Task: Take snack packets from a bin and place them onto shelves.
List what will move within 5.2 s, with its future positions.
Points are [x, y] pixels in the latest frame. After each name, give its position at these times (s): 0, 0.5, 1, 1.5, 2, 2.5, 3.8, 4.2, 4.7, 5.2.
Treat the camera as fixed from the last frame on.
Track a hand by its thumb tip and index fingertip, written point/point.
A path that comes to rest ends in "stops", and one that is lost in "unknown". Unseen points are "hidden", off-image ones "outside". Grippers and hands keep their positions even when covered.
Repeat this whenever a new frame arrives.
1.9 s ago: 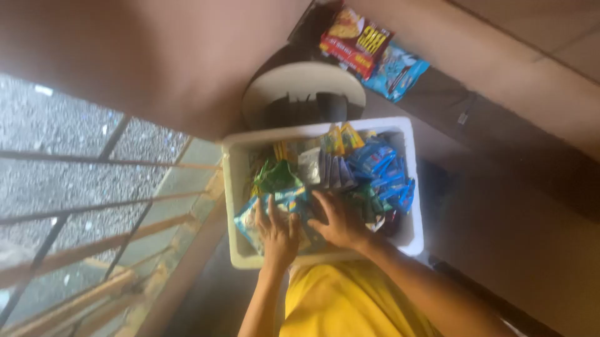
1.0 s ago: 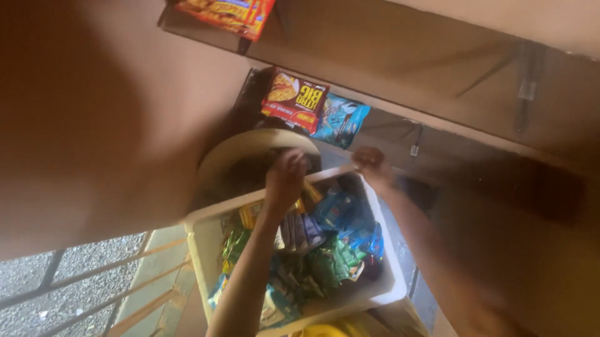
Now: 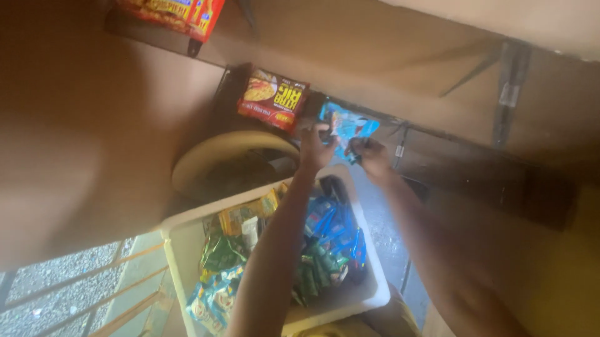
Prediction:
light blue snack packet: [347, 129] [271, 209] [206, 236] [207, 240] stops
red Extra Big noodle packet: [273, 99] [273, 99] [273, 99] [273, 99] [289, 99] [317, 115] [303, 247] stops
stack of red Crispy Fry packets: [172, 13] [172, 13] [172, 13] [172, 13] [172, 13] [172, 13] [172, 13] [172, 13] outside outside
left hand: [335, 137]/[324, 124] [248, 213]/[236, 190] [201, 256]/[191, 245] [206, 204]/[201, 193] [274, 98]/[252, 86] [305, 115]/[290, 105] [279, 266]/[282, 248] [188, 158]/[171, 129] outside outside
right hand: [355, 142]/[351, 140] [301, 210]/[302, 213] [224, 247]/[226, 232] [297, 159]/[292, 151] [297, 115]/[295, 113] [332, 118]/[325, 114] [299, 252]/[298, 236] [282, 135]/[269, 117] outside outside

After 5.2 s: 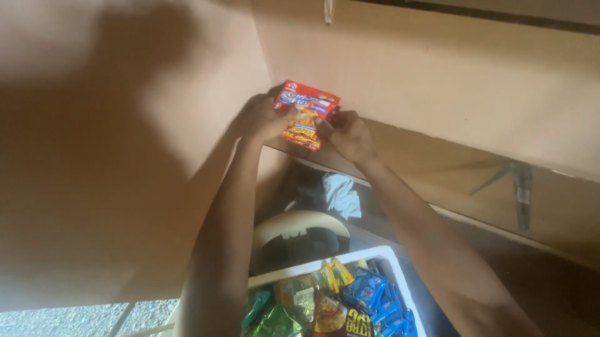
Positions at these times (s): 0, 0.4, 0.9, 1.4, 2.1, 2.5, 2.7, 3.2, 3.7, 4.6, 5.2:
stack of red Crispy Fry packets: [305, 114] [307, 113] [310, 118] [330, 228] outside outside outside outside outside outside outside
blue Bear Brand milk pouch: outside outside outside outside outside outside outside outside outside outside [420, 327]
left hand: [297, 106]/[291, 106] [298, 107]/[290, 113] [302, 111]/[295, 103] [319, 240]/[314, 219] outside outside outside outside outside outside outside/[372, 333]
right hand: [317, 119]/[322, 130] [319, 120]/[328, 120] [322, 126]/[335, 104] [352, 250]/[360, 217] outside outside outside outside outside outside outside

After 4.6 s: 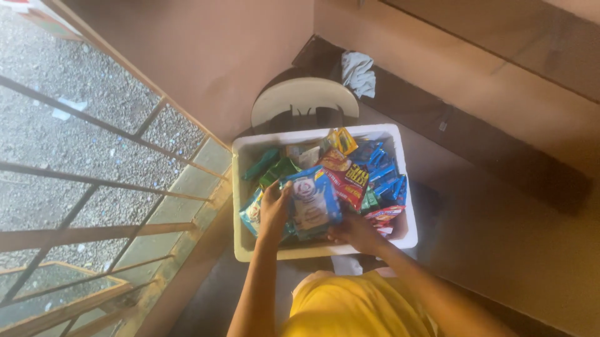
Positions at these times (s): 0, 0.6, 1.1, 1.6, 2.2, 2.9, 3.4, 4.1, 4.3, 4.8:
blue Bear Brand milk pouch: [312, 200] outside outside outside hidden hidden hidden hidden hidden hidden
left hand: [288, 184]/[282, 180] outside unknown
right hand: [331, 231]/[331, 220] [472, 83]/[470, 70] outside outside outside outside unknown

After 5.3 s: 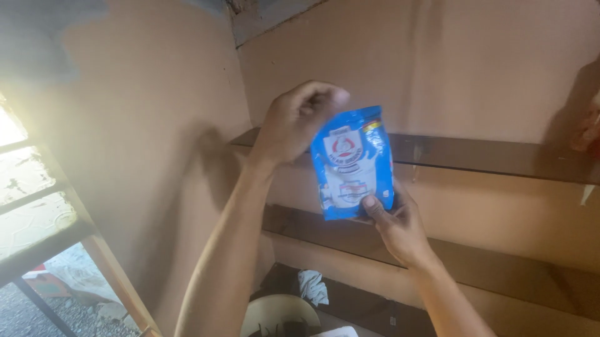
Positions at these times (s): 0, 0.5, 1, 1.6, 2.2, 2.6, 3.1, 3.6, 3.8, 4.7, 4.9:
blue Bear Brand milk pouch: [352, 164] [349, 169] [354, 159] [348, 188] [337, 199] [322, 199] [325, 196] [326, 192] [328, 200] [335, 290] [356, 320]
left hand: [339, 94]/[340, 91] [340, 106]/[325, 104] [328, 165]/[329, 157] [348, 207]/[321, 172] [323, 213]/[305, 187] [286, 211]/[281, 201] [304, 216]/[303, 200] [312, 239]/[303, 208] [313, 248]/[307, 219] [307, 286]/[313, 282] [337, 320]/[327, 315]
right hand: [368, 195]/[367, 178] [361, 205]/[363, 184] [359, 210]/[358, 186] [379, 162]/[370, 167] [369, 157]/[371, 155] [337, 208]/[338, 195] [345, 200]/[343, 188] [343, 214]/[345, 193] [345, 223]/[349, 197] [358, 289]/[361, 286] [374, 319]/[374, 324]

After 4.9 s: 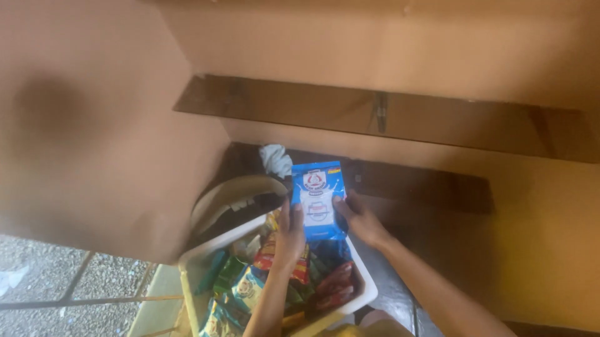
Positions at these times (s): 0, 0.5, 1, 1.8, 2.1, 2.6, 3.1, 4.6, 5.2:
blue Bear Brand milk pouch: [318, 200] [359, 192] [355, 177] [356, 179] [356, 176] [346, 176] stops
blue Bear Brand milk pouch: [251, 291] [251, 291] [251, 291] [251, 291] [251, 291] [251, 291] [240, 312] hidden hidden
left hand: [297, 206]/[287, 198] [344, 203]/[334, 192] [342, 188]/[338, 180] [350, 191]/[340, 177] [346, 192]/[343, 178] [298, 267]/[295, 258] [242, 327]/[232, 318] unknown
right hand: [336, 200]/[337, 199] [363, 203]/[367, 205] [360, 188]/[360, 195] [363, 197]/[363, 198] [361, 197]/[364, 188] [316, 247]/[311, 236] [260, 320]/[268, 308] unknown

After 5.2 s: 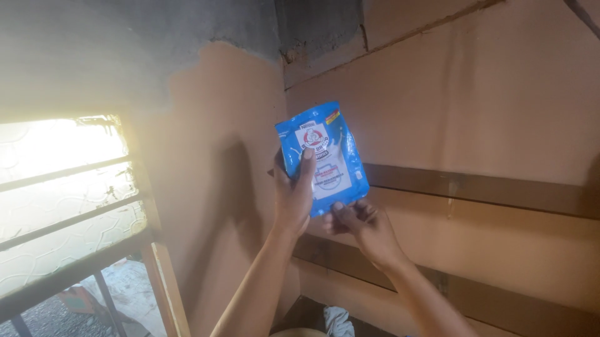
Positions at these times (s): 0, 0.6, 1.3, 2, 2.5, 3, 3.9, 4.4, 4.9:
blue Bear Brand milk pouch: [322, 159] [335, 158] [313, 161] [323, 163] [318, 167] [319, 177] [325, 197] outside outside
left hand: [307, 152]/[302, 143] [306, 139]/[296, 126] [286, 131]/[310, 139] [293, 129]/[312, 128] [274, 139]/[292, 131] [293, 150]/[280, 130] [326, 234]/[315, 202] outside outside
right hand: [339, 206]/[333, 210] [342, 205]/[359, 171] [344, 200]/[353, 186] [338, 211]/[331, 182] [341, 201]/[344, 177] [344, 206]/[344, 179] [357, 161]/[348, 157] outside outside

